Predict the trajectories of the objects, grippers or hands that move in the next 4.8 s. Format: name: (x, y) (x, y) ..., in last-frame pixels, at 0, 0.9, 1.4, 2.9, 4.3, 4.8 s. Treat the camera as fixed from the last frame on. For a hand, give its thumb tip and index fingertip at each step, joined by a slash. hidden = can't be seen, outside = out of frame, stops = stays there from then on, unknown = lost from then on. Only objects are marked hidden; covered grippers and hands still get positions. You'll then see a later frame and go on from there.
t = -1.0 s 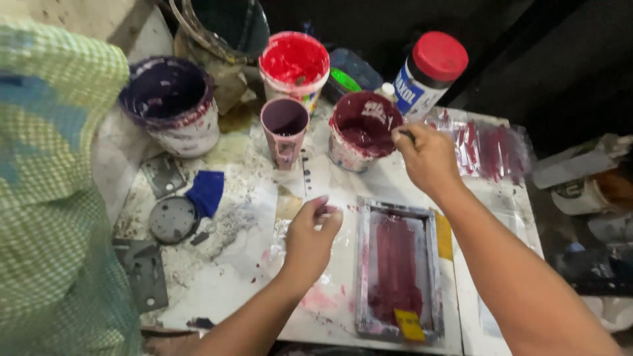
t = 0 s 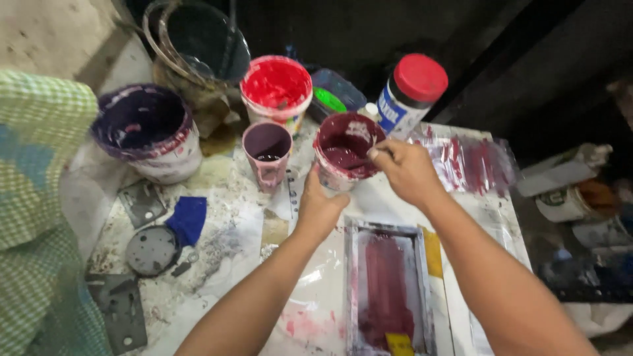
paint-covered stirring stick: (367, 160) (404, 177) (400, 179) (402, 174) (430, 272) (433, 288)
left hand: (346, 200)/(318, 162) (284, 322)/(269, 293) (287, 324)/(275, 293) (301, 321)/(294, 290) stops
right hand: (373, 151)/(371, 152) (440, 191)/(439, 191) (433, 198)/(438, 202) (437, 188)/(431, 201) (474, 300)/(464, 296) (469, 312)/(463, 307)

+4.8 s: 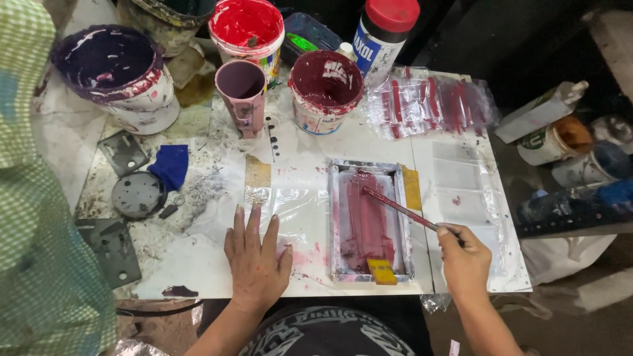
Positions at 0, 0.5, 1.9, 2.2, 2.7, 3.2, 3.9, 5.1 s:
paint-covered stirring stick: (409, 214) (412, 216) (404, 216) (403, 216) (414, 213) (409, 217) (406, 218) (422, 182)
right hand: (442, 230)/(438, 228) (444, 232)/(439, 228) (431, 236)/(432, 226) (431, 236)/(432, 227) (449, 234)/(442, 232) (440, 236)/(436, 231) (432, 238)/(433, 227) (449, 212)/(450, 216)

